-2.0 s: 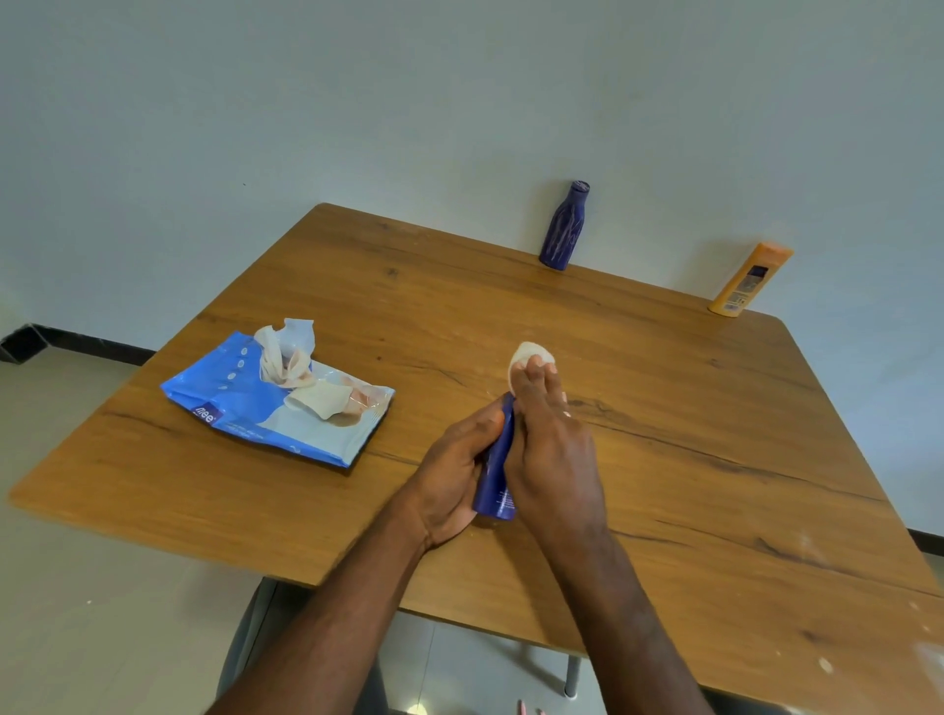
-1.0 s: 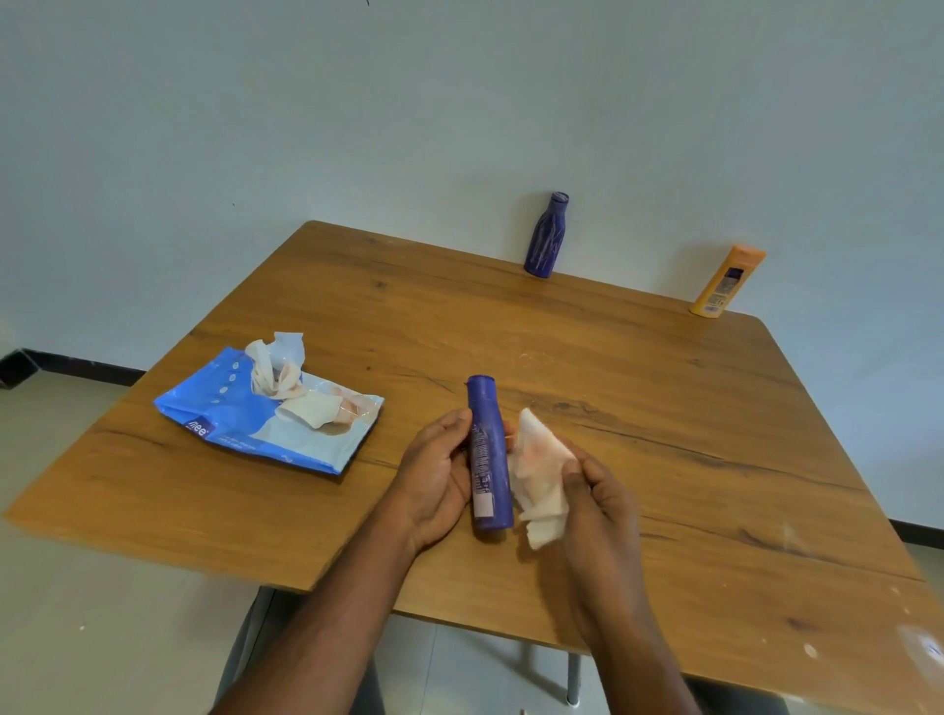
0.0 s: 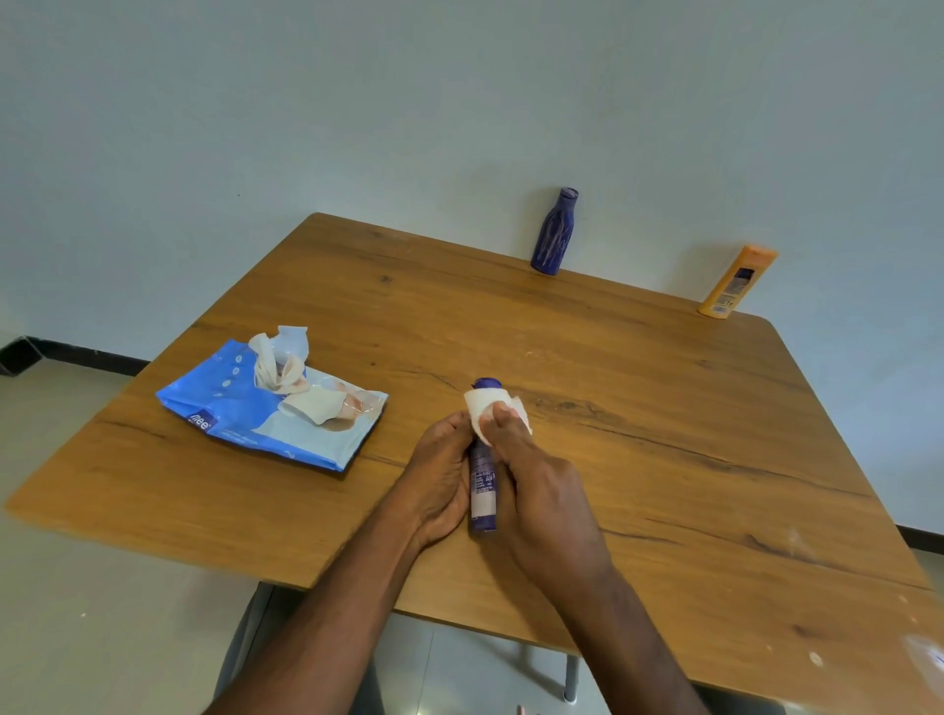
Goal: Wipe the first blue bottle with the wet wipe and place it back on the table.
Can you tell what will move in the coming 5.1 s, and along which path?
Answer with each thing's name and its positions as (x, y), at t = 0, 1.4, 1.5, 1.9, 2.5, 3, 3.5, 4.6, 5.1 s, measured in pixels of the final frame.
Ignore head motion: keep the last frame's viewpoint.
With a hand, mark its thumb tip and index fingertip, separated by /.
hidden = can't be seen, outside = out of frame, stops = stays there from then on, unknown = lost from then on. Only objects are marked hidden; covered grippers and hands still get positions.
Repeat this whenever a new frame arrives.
blue Nivea lotion bottle: (484, 457) (487, 453) (485, 454) (488, 450) (488, 454) (485, 461) (460, 469) (460, 467) (473, 466)
white wet wipe with pink stain: (494, 411) (509, 473) (502, 450) (529, 564) (584, 510) (575, 440) (468, 404) (467, 410) (489, 423)
left hand: (489, 417)/(512, 414) (474, 414)/(495, 429) (475, 412)/(500, 429) (475, 406)/(496, 420) (460, 399)/(493, 406) (473, 409)/(505, 415) (469, 409)/(507, 416) (475, 410)/(509, 420) (478, 410)/(515, 419)
right hand: (502, 463)/(485, 409) (526, 522)/(520, 461) (512, 501)/(510, 440) (549, 536)/(528, 512) (603, 506)/(597, 470) (582, 436)/(574, 416) (480, 455)/(459, 397) (474, 461)/(461, 406) (497, 469)/(490, 419)

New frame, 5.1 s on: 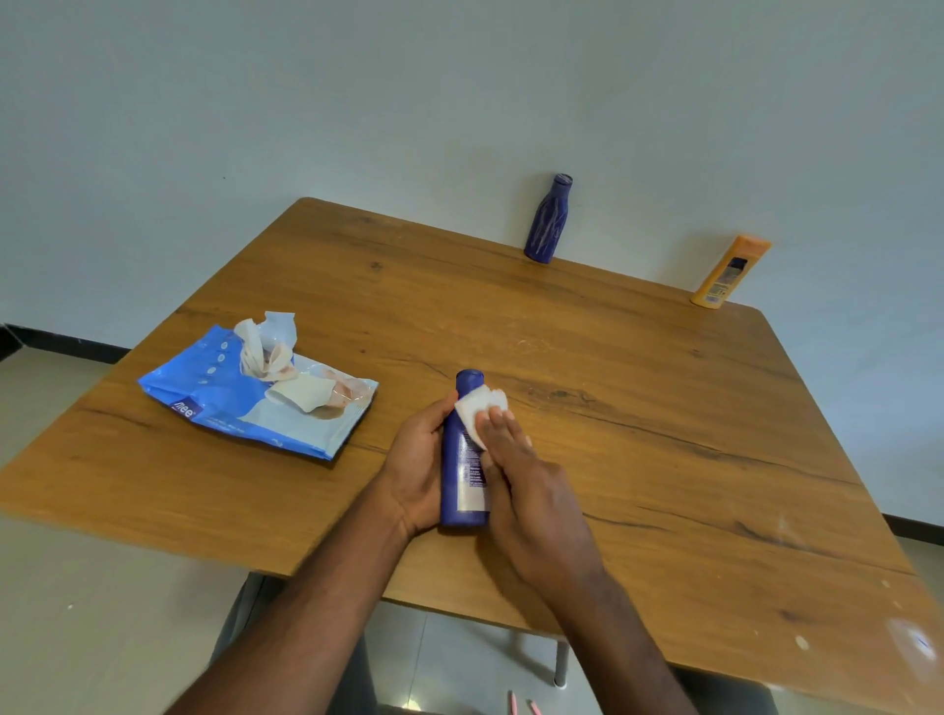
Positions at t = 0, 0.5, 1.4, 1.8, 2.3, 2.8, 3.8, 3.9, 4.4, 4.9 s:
blue Nivea lotion bottle: (465, 454) (470, 450) (468, 439) (467, 452) (472, 448) (452, 464) (506, 459) (506, 457) (484, 460) (486, 451)
white wet wipe with pink stain: (481, 411) (483, 461) (462, 473) (485, 479) (471, 493) (463, 414) (577, 503) (582, 492) (482, 401) (577, 499)
left hand: (470, 398)/(507, 407) (467, 395)/(502, 399) (462, 395)/(500, 399) (465, 396)/(502, 403) (464, 396)/(505, 400) (469, 400)/(502, 412) (499, 411)/(493, 396) (500, 408)/(491, 393) (481, 410)/(487, 386) (467, 398)/(467, 372)
right hand: (490, 457)/(482, 406) (498, 514)/(484, 460) (460, 533)/(445, 474) (495, 532)/(488, 468) (492, 554)/(473, 491) (468, 480)/(453, 417) (610, 471)/(577, 466) (608, 464)/(582, 458) (493, 444)/(481, 398) (605, 478)/(575, 462)

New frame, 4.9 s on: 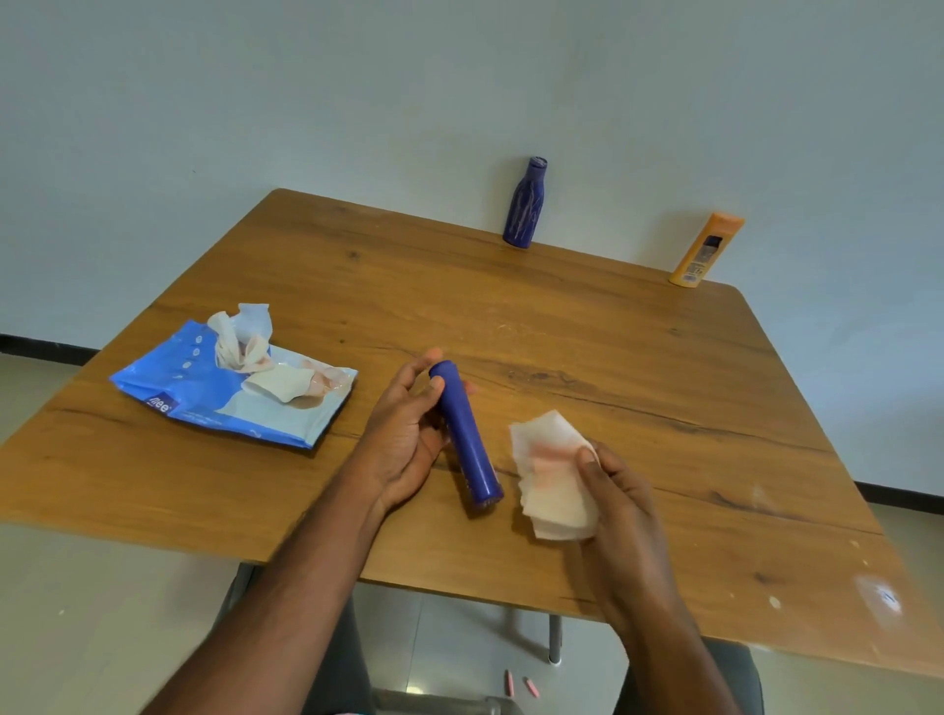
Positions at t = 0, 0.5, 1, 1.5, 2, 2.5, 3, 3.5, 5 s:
blue Nivea lotion bottle: (466, 433) (528, 403) (519, 392) (495, 388) (484, 395) (495, 386) (490, 380) (488, 383) (491, 374)
white wet wipe with pink stain: (555, 475) (573, 432) (544, 424) (523, 355) (501, 346) (516, 349) (513, 348) (505, 352) (532, 426)
left hand: (446, 382)/(445, 356) (477, 412)/(485, 376) (503, 421)/(514, 375) (492, 414)/(502, 372) (510, 394)/(522, 390) (511, 396)/(516, 374) (506, 390)/(510, 362) (506, 389)/(513, 366) (498, 388)/(504, 351)
right hand: (581, 453)/(552, 439) (607, 410)/(584, 387) (575, 398)/(539, 384) (536, 401)/(534, 356) (509, 395)/(509, 350) (539, 387)/(533, 348) (535, 389)/(527, 351) (529, 394)/(520, 354) (552, 407)/(524, 419)

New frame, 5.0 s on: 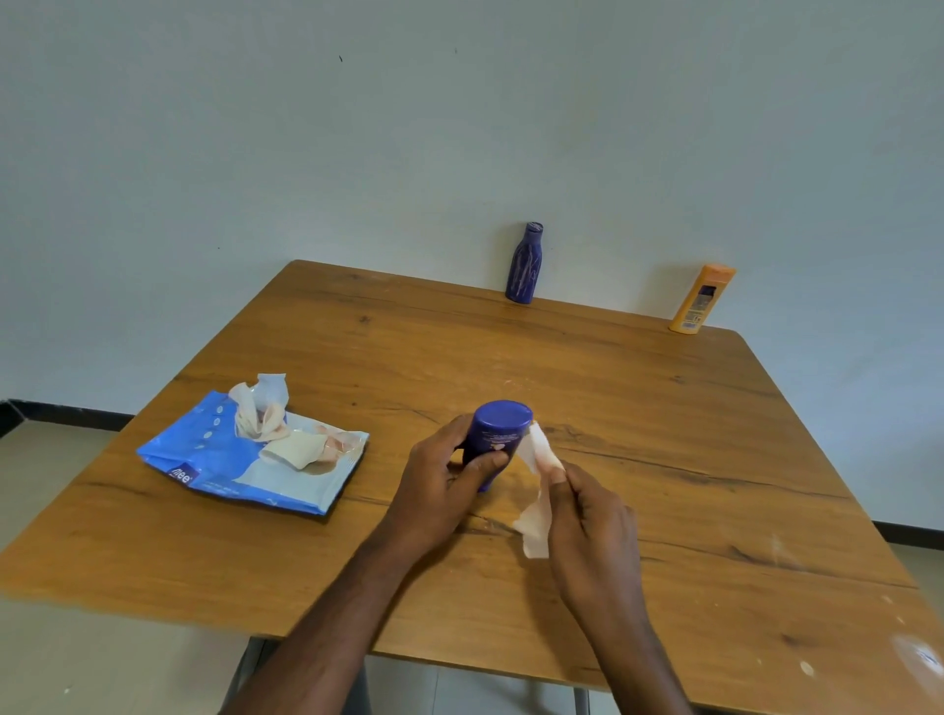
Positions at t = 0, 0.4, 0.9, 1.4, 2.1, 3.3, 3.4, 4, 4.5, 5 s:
blue Nivea lotion bottle: (496, 436) (503, 461) (503, 456) (494, 454) (478, 443) (443, 422) (441, 409) (419, 308) (374, 258) (380, 246)
white wet wipe with pink stain: (538, 486) (545, 490) (541, 503) (566, 461) (507, 486) (542, 481) (539, 465) (506, 352) (462, 301) (470, 312)
left hand: (504, 449)/(507, 414) (484, 469)/(505, 423) (513, 492)/(483, 424) (504, 478)/(488, 436) (485, 460)/(467, 419) (429, 391)/(449, 386) (417, 380)/(447, 377) (440, 311)/(412, 280) (393, 262)/(367, 233) (395, 254)/(370, 227)
right hand: (557, 468)/(530, 480) (572, 462)/(537, 471) (564, 481)/(535, 479) (600, 446)/(560, 436) (531, 461)/(499, 450) (569, 453)/(536, 461) (566, 435)/(534, 446) (530, 331)/(508, 332) (483, 287)/(468, 288) (491, 300)/(484, 292)

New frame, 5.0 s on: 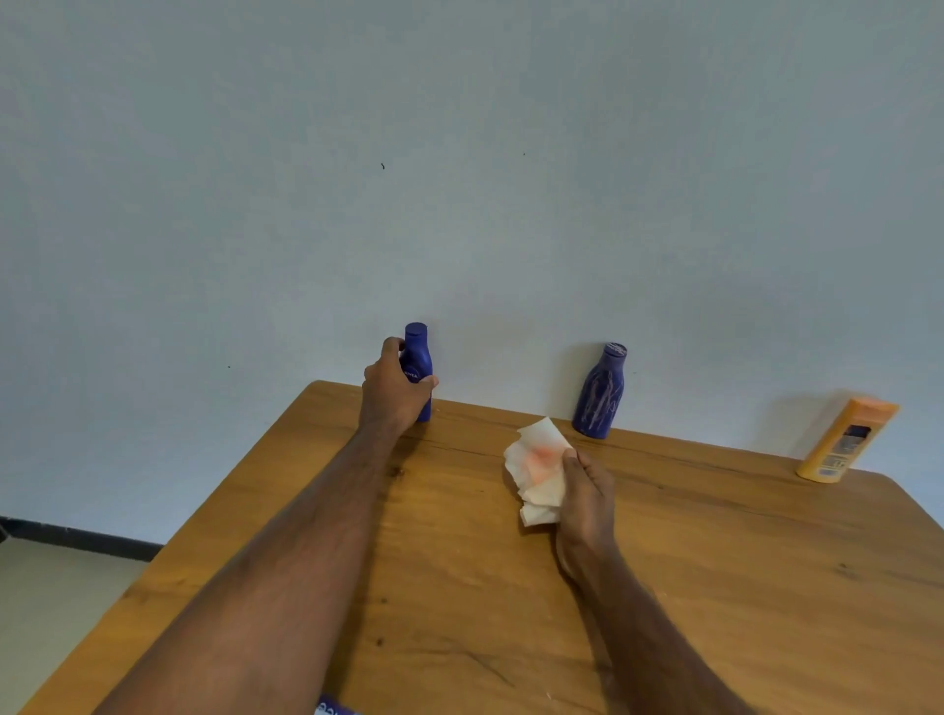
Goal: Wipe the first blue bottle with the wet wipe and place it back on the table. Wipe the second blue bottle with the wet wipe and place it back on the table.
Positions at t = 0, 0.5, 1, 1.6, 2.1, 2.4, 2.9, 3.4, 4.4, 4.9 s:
blue bottle with chalk marks: (600, 392) (600, 392) (600, 392) (602, 391) (618, 392) (640, 486) outside outside outside outside
white wet wipe with pink stain: (538, 469) (535, 469) (640, 470) (682, 497) (681, 498) (701, 490) outside outside outside outside
left hand: (436, 381)/(407, 348) (447, 396)/(399, 349) (543, 413)/(526, 385) (621, 402)/(579, 372) (636, 412)/(599, 376) (667, 510)/(626, 458) outside outside outside outside
right hand: (567, 451)/(558, 442) (562, 450)/(552, 442) (673, 461)/(652, 456) (720, 486)/(701, 473) (718, 485)/(700, 473) (738, 482)/(707, 472) outside outside outside outside

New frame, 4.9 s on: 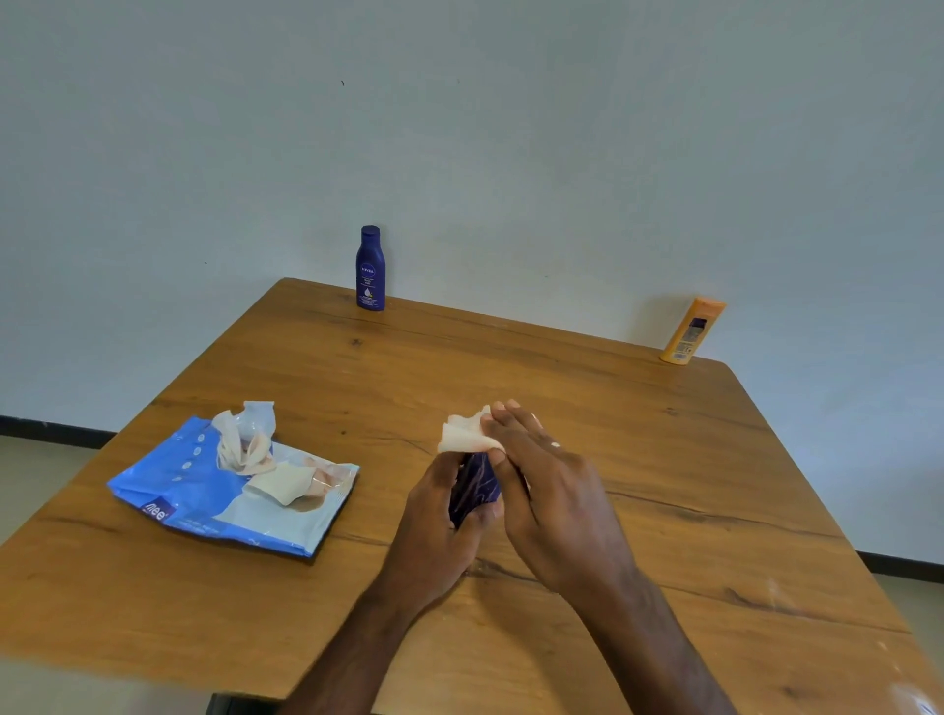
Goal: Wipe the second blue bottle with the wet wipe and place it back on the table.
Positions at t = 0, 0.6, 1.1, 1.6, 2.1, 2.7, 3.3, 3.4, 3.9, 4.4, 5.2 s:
white wet wipe with pink stain: (470, 432) (471, 439) (578, 451) (470, 421) (524, 437) (532, 438) (586, 431) (570, 444) (522, 425) (552, 435) (537, 434)
left hand: (495, 499)/(486, 438) (494, 498)/(484, 445) (498, 494)/(481, 429) (496, 494)/(487, 438) (460, 464)/(483, 458) (499, 493)/(484, 437) (466, 471)/(470, 443) (453, 461)/(478, 453) (498, 496)/(474, 435) (499, 508)/(469, 439) (488, 496)/(484, 437)
right hand: (499, 454)/(486, 416) (504, 453)/(484, 420) (604, 435)/(573, 428) (505, 436)/(476, 418) (549, 423)/(516, 421) (537, 433)/(504, 427) (607, 424)/(578, 409) (588, 432)/(556, 421) (515, 431)/(485, 439) (503, 458)/(510, 442) (560, 438)/(529, 420)

